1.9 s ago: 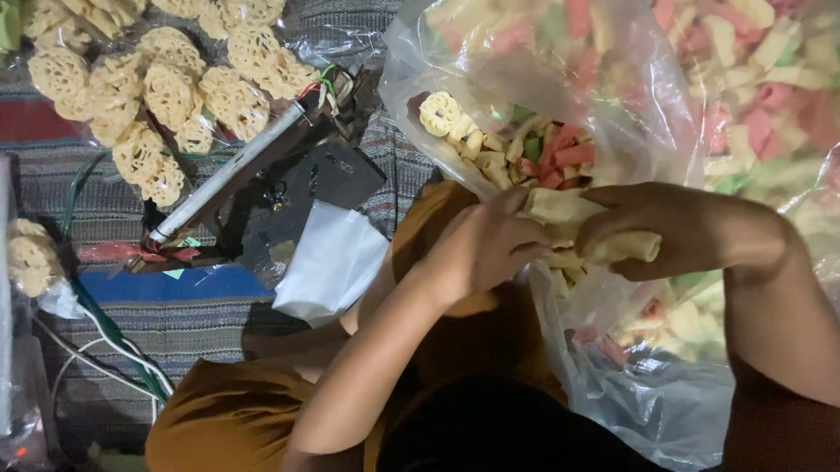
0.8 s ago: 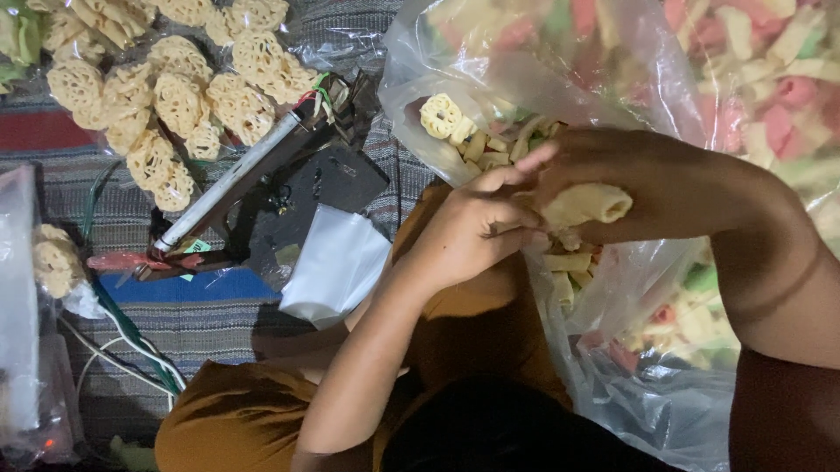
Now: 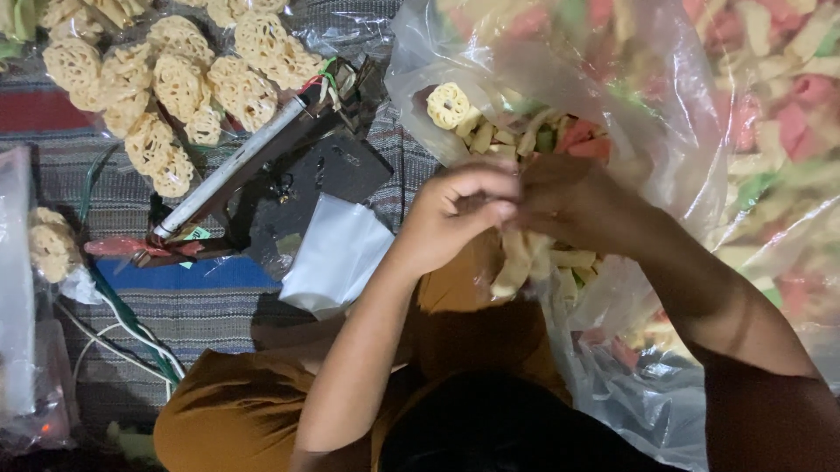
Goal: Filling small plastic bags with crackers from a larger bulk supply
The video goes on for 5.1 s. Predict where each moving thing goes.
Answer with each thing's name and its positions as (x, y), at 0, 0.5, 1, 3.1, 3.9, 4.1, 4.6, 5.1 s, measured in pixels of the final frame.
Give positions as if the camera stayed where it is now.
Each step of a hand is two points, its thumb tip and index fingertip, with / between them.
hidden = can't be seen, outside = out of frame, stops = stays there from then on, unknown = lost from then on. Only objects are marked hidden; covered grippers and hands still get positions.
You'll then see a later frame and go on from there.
small clear plastic bag: (514, 252) (444, 233) (453, 242) (390, 332) (365, 310) (346, 280) (344, 248) (337, 232)
handful of pale yellow rolled crackers: (520, 260) (450, 243) (455, 249) (395, 326) (367, 324) (347, 272) (357, 265) (352, 247)
red rolled cracker: (580, 136) (560, 126) (545, 118) (382, 352) (361, 306) (351, 286) (330, 240) (319, 219)
left hand: (512, 216)/(501, 177) (474, 281)/(448, 204) (449, 298)/(441, 212) (343, 398)/(337, 415) (331, 316)/(340, 304) (338, 301)/(328, 291) (300, 236)/(300, 238) (277, 221)/(281, 223)
right hand: (512, 226)/(510, 210) (541, 152)/(561, 144) (561, 106)/(562, 95) (481, 306)/(499, 308) (396, 256)/(391, 266) (380, 268)/(374, 253) (348, 188)/(349, 191) (327, 165)/(334, 168)

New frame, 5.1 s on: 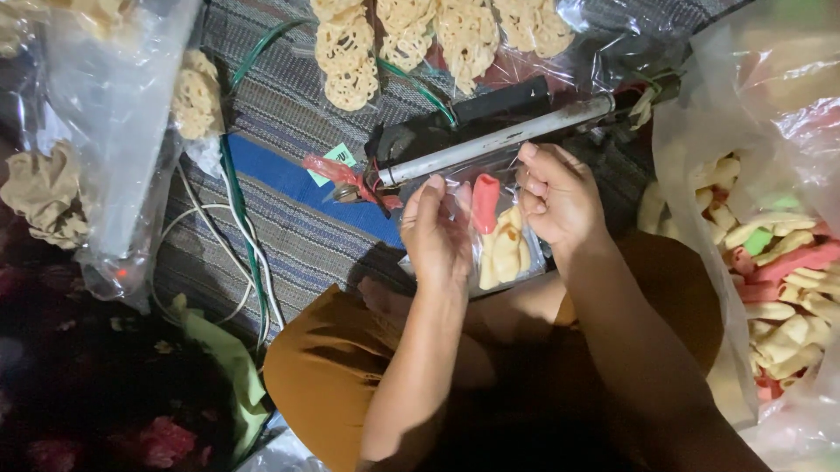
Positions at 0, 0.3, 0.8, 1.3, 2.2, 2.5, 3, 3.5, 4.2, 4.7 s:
small clear plastic bag: (495, 226) (496, 225) (527, 285) (515, 363) hidden hidden hidden hidden hidden hidden
handful of pale yellow rolled crackers: (504, 250) (502, 249) (516, 309) (534, 388) hidden hidden hidden hidden hidden hidden
red rolled cracker: (484, 203) (484, 201) (510, 272) (482, 323) hidden hidden hidden hidden hidden hidden
heat sealer with silver bar: (499, 142) (499, 142) (499, 142) (499, 142) (488, 100) (486, 126) (557, 233) stops
stack of empty plastic bags: (485, 256) (485, 256) (485, 256) (485, 256) (485, 256) (485, 256) (503, 269) (480, 220) (515, 253) (484, 175)
left hand: (434, 180)/(436, 183) (433, 178)/(435, 180) (517, 336)/(505, 334) (477, 316)/(409, 245) (380, 150)/(372, 150) (388, 154)/(362, 157) (490, 234)/(463, 188) (432, 204)/(411, 201) (462, 219)/(438, 200) (437, 181)/(403, 176)
right hand: (526, 148)/(532, 156) (529, 148)/(531, 157) (537, 271)/(541, 249) (524, 346)/(510, 276) (592, 368)/(567, 304) (539, 386)/(518, 316) (533, 416)/(511, 362) (559, 447)/(534, 396) (567, 462)/(546, 415) (568, 439)/(545, 399)

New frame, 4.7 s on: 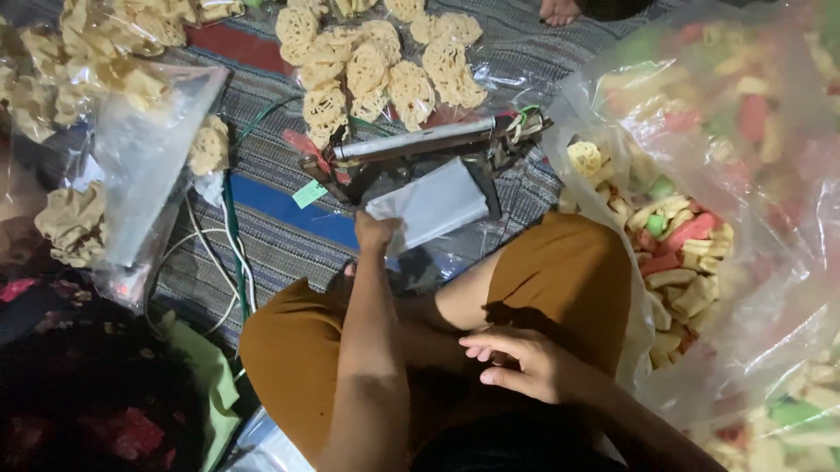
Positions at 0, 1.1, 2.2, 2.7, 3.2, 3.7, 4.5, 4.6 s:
left hand: (398, 223)/(372, 222) (428, 237)/(423, 202) (427, 230)/(425, 224) stops
right hand: (488, 380)/(466, 344) (468, 371)/(447, 340) (603, 282)/(600, 229) (598, 283)/(584, 219) stops

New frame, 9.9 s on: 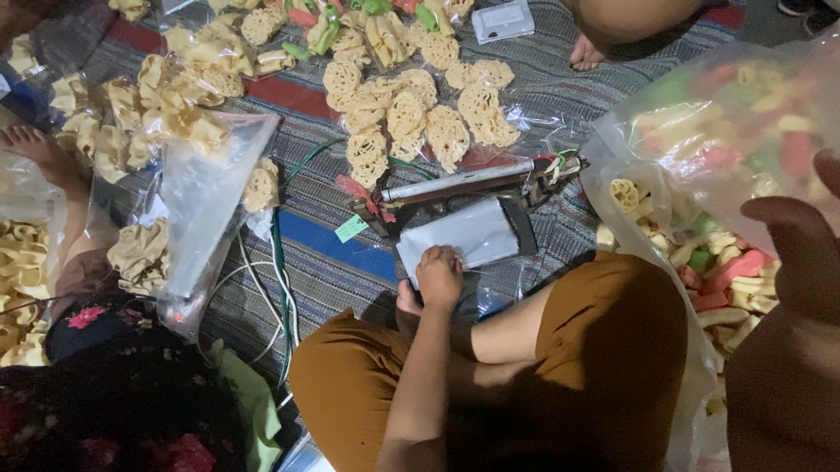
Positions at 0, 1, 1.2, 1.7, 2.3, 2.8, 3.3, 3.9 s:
small clear plastic bag: hidden hidden hidden (520, 272) (506, 298) (508, 306) (505, 307) (495, 302)
left hand: (455, 264)/(454, 255) (456, 264)/(454, 257) (457, 262)/(454, 255) (503, 300)/(504, 297) (503, 323)/(501, 283) (498, 308)/(502, 309) (497, 304)/(495, 308) (495, 301)/(493, 302)
right hand: (743, 223)/(755, 226) (706, 216)/(730, 169) (729, 214)/(747, 197) (543, 319)/(552, 248) (528, 325)/(515, 287) (523, 332)/(508, 285) (521, 330)/(505, 290) (527, 306)/(520, 267)

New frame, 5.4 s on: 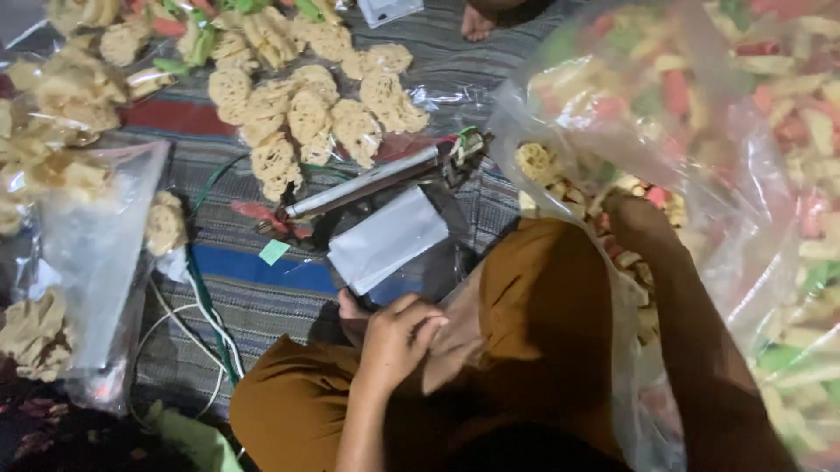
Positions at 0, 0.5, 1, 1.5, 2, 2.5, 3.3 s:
small clear plastic bag: (449, 334) (439, 318) (436, 296) (414, 242) (423, 222) (490, 272) (552, 266)
handful of red and yellow rolled crackers: hidden hidden (696, 209) (716, 202) (500, 267) (493, 262) (559, 278)
left hand: (443, 321)/(441, 318) (438, 312)/(436, 308) (438, 297)/(436, 294) (414, 260)/(408, 253) (442, 244)/(439, 247) (499, 260)/(509, 255) (550, 263)/(528, 179)
right hand: (601, 217)/(604, 210) (639, 221)/(635, 212) (646, 254)/(637, 229) (663, 233)/(672, 193) (506, 264)/(464, 227) (500, 210)/(466, 163) (580, 251)/(572, 230)

